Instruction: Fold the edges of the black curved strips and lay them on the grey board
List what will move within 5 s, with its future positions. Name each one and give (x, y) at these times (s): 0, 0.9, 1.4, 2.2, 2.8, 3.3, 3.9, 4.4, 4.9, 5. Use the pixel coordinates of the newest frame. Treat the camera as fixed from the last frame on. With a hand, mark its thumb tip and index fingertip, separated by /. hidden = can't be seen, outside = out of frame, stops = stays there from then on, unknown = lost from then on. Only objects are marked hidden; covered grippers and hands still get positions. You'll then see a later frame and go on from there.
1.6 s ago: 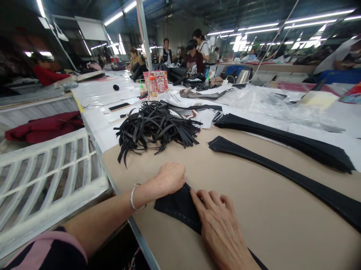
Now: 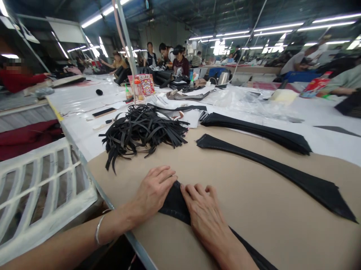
black curved fabric strip: (217, 229) (237, 254) outside outside outside outside (234, 250) (227, 245) (219, 237) (218, 236)
left hand: (169, 183)/(176, 180) (187, 200)/(189, 201) (236, 255)/(257, 258) (246, 268)/(264, 264) outside/(262, 265) (239, 267)/(255, 262) (205, 229)/(223, 229) (203, 230)/(218, 226) (187, 207)/(201, 205) (187, 207)/(202, 205)
right hand: (191, 199)/(180, 188) (283, 266)/(264, 248) outside outside/(269, 265) outside/(268, 265) outside/(264, 268) outside/(243, 250) outside/(231, 238) (249, 269)/(225, 231) (249, 268)/(225, 230)

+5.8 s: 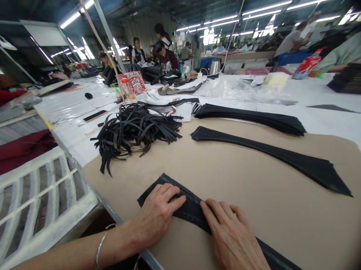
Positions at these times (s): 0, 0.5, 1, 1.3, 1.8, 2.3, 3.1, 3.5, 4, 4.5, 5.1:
black curved fabric strip: (199, 214) (185, 209) (178, 207) (176, 205) (181, 206) (187, 208) (188, 210) (190, 212) (191, 212) (193, 213) (194, 214)
left hand: (173, 201)/(187, 199) (166, 201)/(177, 196) (162, 198)/(172, 191) (162, 198)/(170, 191) (162, 194)/(173, 184) (164, 191)/(175, 184) (167, 191)/(178, 187) (178, 197)/(186, 191) (177, 198)/(185, 192) stops
right hand: (218, 226)/(201, 205) (204, 210)/(187, 192) (187, 188)/(180, 188) (184, 189)/(178, 192) (190, 192)/(179, 187) (201, 202)/(185, 192) (207, 210)/(187, 196) (206, 209)/(187, 196) (207, 206)/(187, 196) (206, 203)/(185, 190) (203, 202)/(184, 195)

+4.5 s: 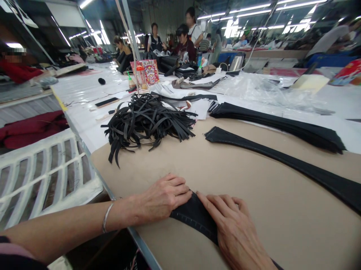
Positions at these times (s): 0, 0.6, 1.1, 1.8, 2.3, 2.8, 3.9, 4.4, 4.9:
black curved fabric strip: (205, 224) (205, 225) (194, 216) (189, 212) (185, 209) (186, 208) (228, 237) (236, 246) (243, 250)
left hand: (187, 202)/(193, 197) (185, 203)/(194, 196) (177, 182)/(186, 180) (171, 175)/(175, 179) (172, 181)/(172, 182) (158, 169)/(167, 173) (177, 195)/(192, 195) (180, 198)/(194, 201) (186, 202)/(202, 205)
right hand: (219, 214)/(198, 196) (216, 213)/(195, 201) (199, 196)/(197, 195) (196, 194)/(189, 196) (198, 204)/(188, 197) (196, 208)/(188, 205) (208, 209)/(199, 206) (219, 224)/(210, 220) (217, 229)/(211, 220)

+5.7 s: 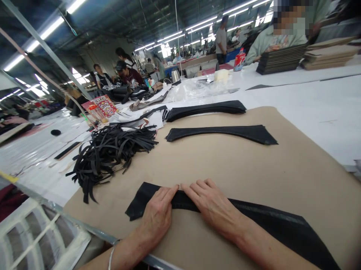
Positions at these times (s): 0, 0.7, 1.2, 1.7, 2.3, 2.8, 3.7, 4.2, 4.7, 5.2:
black curved fabric strip: (209, 204) (207, 206) (209, 206) (208, 206) (215, 208) (219, 209) (226, 209) (228, 212) (229, 211) (232, 212)
left hand: (168, 199)/(180, 188) (171, 202)/(186, 192) (173, 201)/(189, 194) (181, 203)/(193, 196) (196, 207)/(211, 195) (198, 207)/(215, 199) (219, 207)/(235, 203) (221, 211)/(239, 202) (224, 209)/(243, 206) (241, 212)/(256, 207)
right hand: (192, 196)/(184, 190) (211, 202)/(205, 203) (215, 204)/(206, 200) (215, 209)/(208, 202) (222, 205)/(215, 201) (242, 209)/(233, 208) (243, 212)/(237, 207) (265, 208)/(256, 208) (276, 216)/(261, 210) (290, 213)/(272, 206)

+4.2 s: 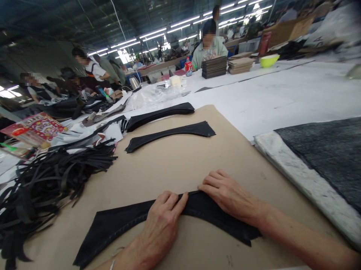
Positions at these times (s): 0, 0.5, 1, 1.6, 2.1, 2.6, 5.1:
black curved fabric strip: (180, 206) (181, 205) (184, 206) (182, 206) (181, 207) (178, 205) (156, 133)
left hand: (175, 207)/(188, 193) (177, 205)/(191, 195) (190, 202)/(200, 193) (195, 202)/(205, 191) (200, 202)/(207, 195) (203, 202)/(214, 191) (120, 145)/(118, 143)
right hand: (206, 191)/(200, 193) (213, 194)/(204, 194) (220, 188)/(210, 187) (227, 188)/(215, 190) (231, 192)/(219, 192) (248, 189)/(227, 185) (201, 124)/(203, 125)

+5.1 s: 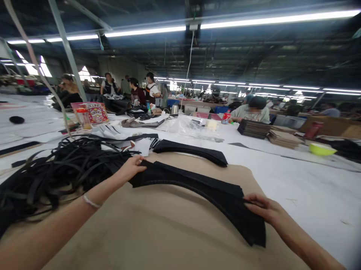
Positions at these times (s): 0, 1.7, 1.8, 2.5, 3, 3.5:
black curved fabric strip: (195, 182) (210, 192) stops

